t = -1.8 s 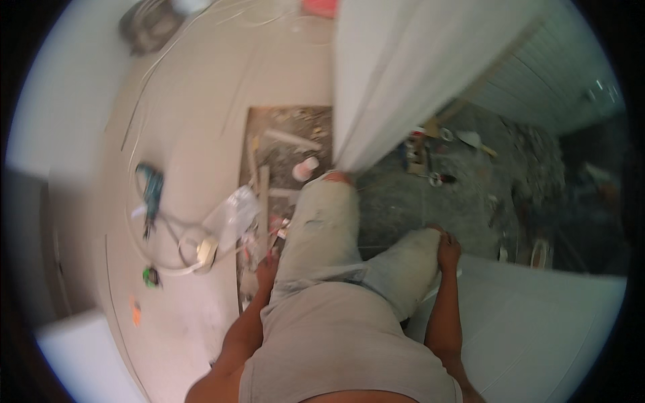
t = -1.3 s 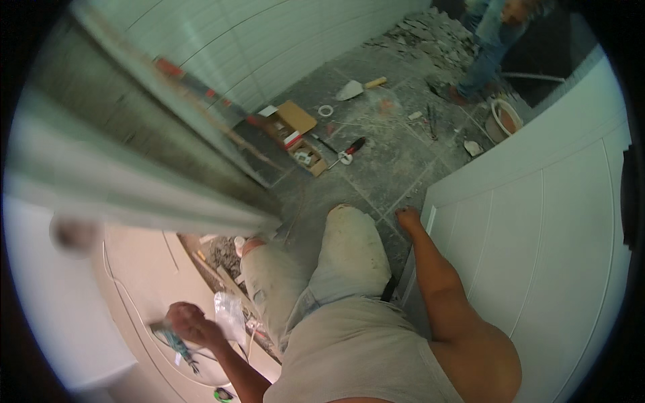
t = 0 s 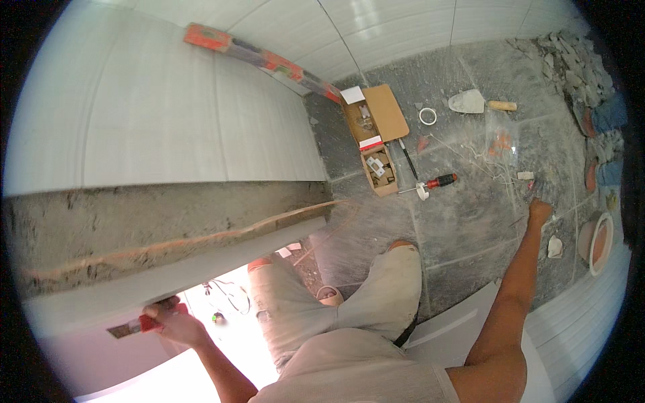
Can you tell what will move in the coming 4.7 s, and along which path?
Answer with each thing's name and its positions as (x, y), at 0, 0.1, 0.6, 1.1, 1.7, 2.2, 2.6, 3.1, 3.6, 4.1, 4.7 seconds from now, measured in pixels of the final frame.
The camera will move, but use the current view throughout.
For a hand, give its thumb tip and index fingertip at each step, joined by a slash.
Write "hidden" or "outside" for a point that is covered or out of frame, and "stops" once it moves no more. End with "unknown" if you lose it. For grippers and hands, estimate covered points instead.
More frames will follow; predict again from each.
red utility knife: (147, 322) (152, 314) (175, 298) (331, 273) (292, 294) (308, 261) (304, 240) (292, 262) (311, 297) (76, 323) hidden
metal pincers: (532, 191) (538, 189) (504, 258) (351, 332) (288, 374) (317, 329) (347, 288) (272, 339) (309, 370) (357, 306) (192, 380)
short white string: (515, 191) (515, 191) (541, 245) (425, 212) (369, 239) (383, 237) (393, 266) hidden hidden hidden hidden
left hand: (143, 305)/(158, 301) (148, 297)/(163, 295) (191, 286)/(191, 287) (352, 295)/(342, 283) (304, 314)/(310, 288) (330, 280)/(332, 251) (339, 266)/(340, 220) (316, 279)/(320, 245) (325, 319)/(338, 284) (90, 348)/(83, 308) unknown
right hand: (534, 200)/(537, 203) (548, 192)/(550, 196) (569, 228)/(564, 231) (442, 220)/(440, 200) (412, 238)/(414, 238) (370, 289)/(375, 291) (352, 313)/(354, 304) (443, 285)/(453, 281) (371, 289)/(346, 267) (383, 257)/(381, 243) (265, 397)/(253, 344)

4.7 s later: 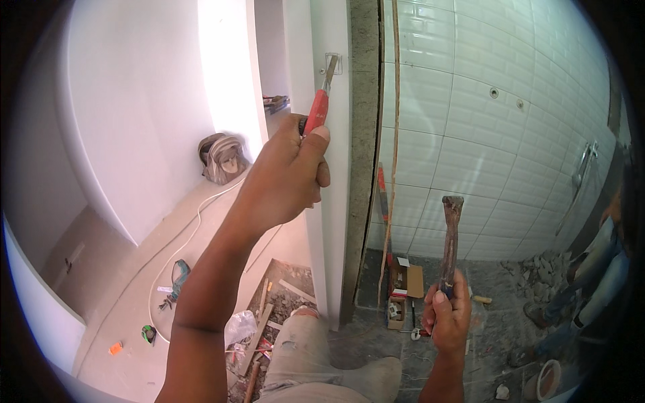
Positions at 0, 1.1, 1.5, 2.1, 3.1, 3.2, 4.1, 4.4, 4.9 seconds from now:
red utility knife: (317, 112) (342, 110) (335, 108) (333, 108) (317, 102) (317, 100) (269, 111) (265, 101) (258, 86)
metal pincers: (450, 247) (410, 94) (413, 74) (401, 80) (430, 83) (428, 84) (450, 84) (431, 75) (445, 83)
left hand: (323, 123)/(319, 140) (347, 129)/(332, 146) (341, 126)/(328, 147) (341, 124)/(327, 144) (330, 119)/(316, 139) (327, 117)/(312, 140) (300, 83)/(277, 113) (302, 73)/(277, 107) (284, 70)/(267, 96)
right hand: (438, 291)/(441, 266) (440, 163)/(442, 122) (429, 119)/(432, 109) (418, 110)/(425, 105) (433, 82)/(448, 109) (435, 83)/(450, 110) (440, 54)/(459, 97) (438, 63)/(458, 106) (428, 52)/(447, 98)

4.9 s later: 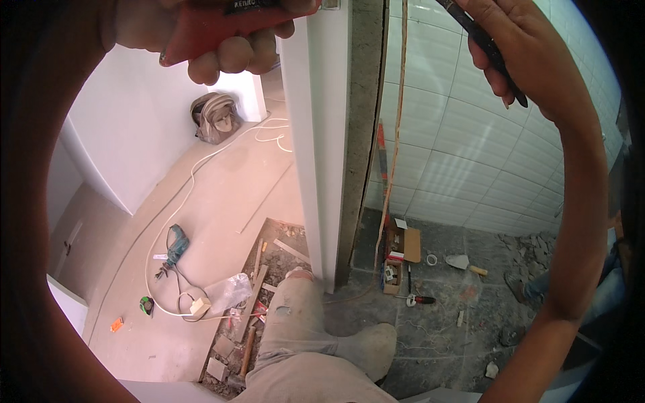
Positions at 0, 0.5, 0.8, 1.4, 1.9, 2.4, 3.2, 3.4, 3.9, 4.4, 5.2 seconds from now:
red utility knife: (237, 22) (247, 19) (248, 23) (312, 57) (270, 37) (306, 73) (250, 121) (235, 51) (287, 6) outside outside
metal pincers: (466, 23) (458, 18) (452, 23) (499, 35) (509, 107) (492, 175) (460, 232) (461, 223) (453, 204) (434, 166) (404, 93)
left hand: (269, 3)/(248, 33) (288, 6)/(269, 49) outside/(274, 46) (321, 71)/(305, 93) (280, 15)/(272, 57) (306, 95)/(307, 96) (226, 140)/(227, 118) (226, 73)/(220, 45) (268, 13)/outside (256, 1)/outside outside
right hand: outside/(467, 40) outside/(475, 44) (451, 10)/(464, 50) (530, 62)/(511, 77) (547, 153)/(527, 161) (509, 207)/(493, 213) (466, 250)/(456, 260) (469, 246)/(460, 257) (470, 239)/(459, 241) (449, 219)/(455, 194) (435, 141)/(447, 91)

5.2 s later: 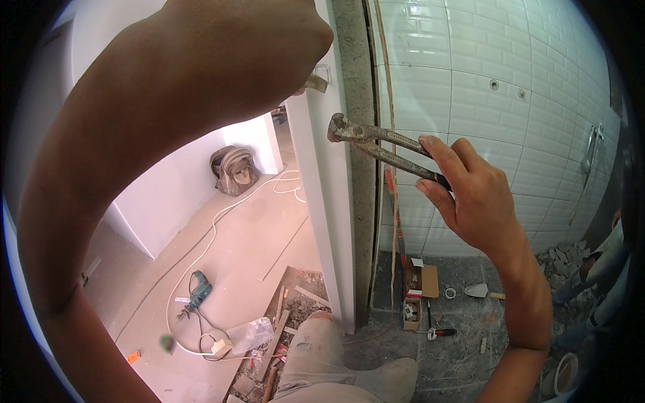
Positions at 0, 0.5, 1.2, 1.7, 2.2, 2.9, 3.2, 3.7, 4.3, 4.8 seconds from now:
red utility knife: (310, 82) (317, 83) (316, 77) (316, 78) hidden hidden hidden hidden (305, 98) (308, 126)
metal pincers: (391, 147) (363, 114) (366, 100) (352, 137) (375, 99) (364, 106) (363, 106) (379, 92) (434, 145) (444, 255)
left hand: (298, 82)/(269, 73) (292, 69)/(243, 66) (279, 54)/(241, 58) (281, 62)/(248, 70) (278, 65)/(245, 71) (278, 57)/(249, 60) (281, 68)/(255, 70) (265, 64)/(243, 63) (280, 126)/(275, 108) (314, 146)/(311, 168)
right hand: (421, 184)/(427, 138) (395, 145)/(399, 101) (394, 131)/(397, 92) (395, 151)/(388, 110) (401, 130)/(408, 91) (403, 134)/(401, 88) (402, 127)/(401, 91) (414, 116)/(418, 81) (458, 180)/(469, 137) (445, 278)/(444, 262)

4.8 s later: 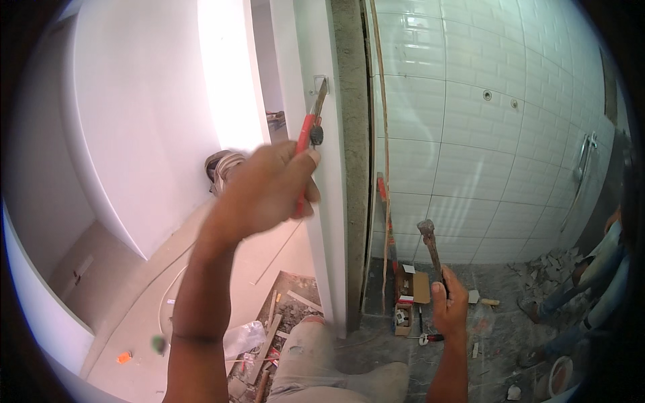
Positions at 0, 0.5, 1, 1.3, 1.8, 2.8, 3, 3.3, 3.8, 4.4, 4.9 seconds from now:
red utility knife: (306, 134) (307, 136) (314, 86) (310, 61) (315, 85) (274, 144) (304, 133) (321, 134) (329, 127) (345, 120) (341, 116)
metal pincers: (435, 260) (421, 280) (408, 290) (401, 293) (387, 301) (456, 268) (464, 256) (457, 250) (453, 226) (436, 88) (391, 89)
left hand: (312, 153)/(308, 174) (309, 153)/(315, 167) (282, 95)/(274, 72) (265, 36)/(255, 35) (275, 106)/(272, 98) (284, 156)/(274, 138) (308, 149)/(294, 143) (330, 147)/(313, 148) (334, 147)/(318, 148) (350, 147)/(335, 150) (345, 148)/(332, 149)
right hand: (436, 282)/(435, 267) (421, 302)/(418, 292) (411, 311)/(408, 302) (404, 315)/(404, 306) (389, 320)/(390, 312) (450, 293)/(436, 279) (460, 282)/(443, 267) (454, 278)/(436, 265) (449, 263)/(435, 241) (446, 132)/(441, 124) (415, 114)/(417, 109)

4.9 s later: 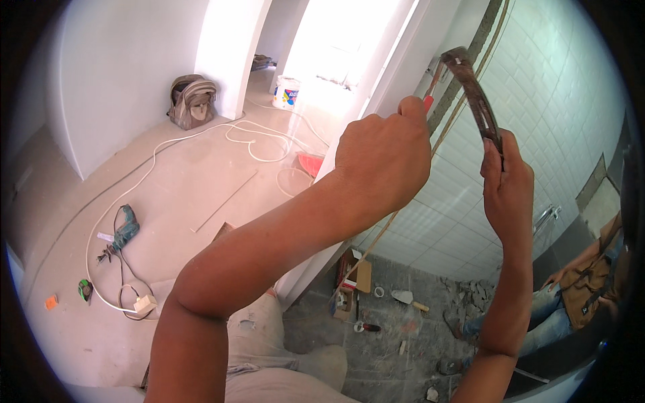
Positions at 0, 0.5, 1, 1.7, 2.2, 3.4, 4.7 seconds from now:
red utility knife: (427, 104) (426, 101) (416, 97) (413, 94) (411, 92) (403, 79) (393, 72)
metal pincers: (480, 109) (513, 98) (472, 102) (480, 100) (519, 108) (492, 86) (512, 130)
left hand: (417, 135)/(399, 128) (411, 130)/(394, 119) (399, 131)/(383, 119) (407, 116)/(383, 115) (405, 115)/(381, 118) (393, 100)/(362, 108) (449, 79)/(406, 88)
right hand: (493, 143)/(488, 137) (503, 134)/(499, 146) (489, 128)/(493, 142) (485, 121)/(489, 141) (507, 121)/(497, 136) (501, 108)/(495, 121) (514, 111)/(509, 148)

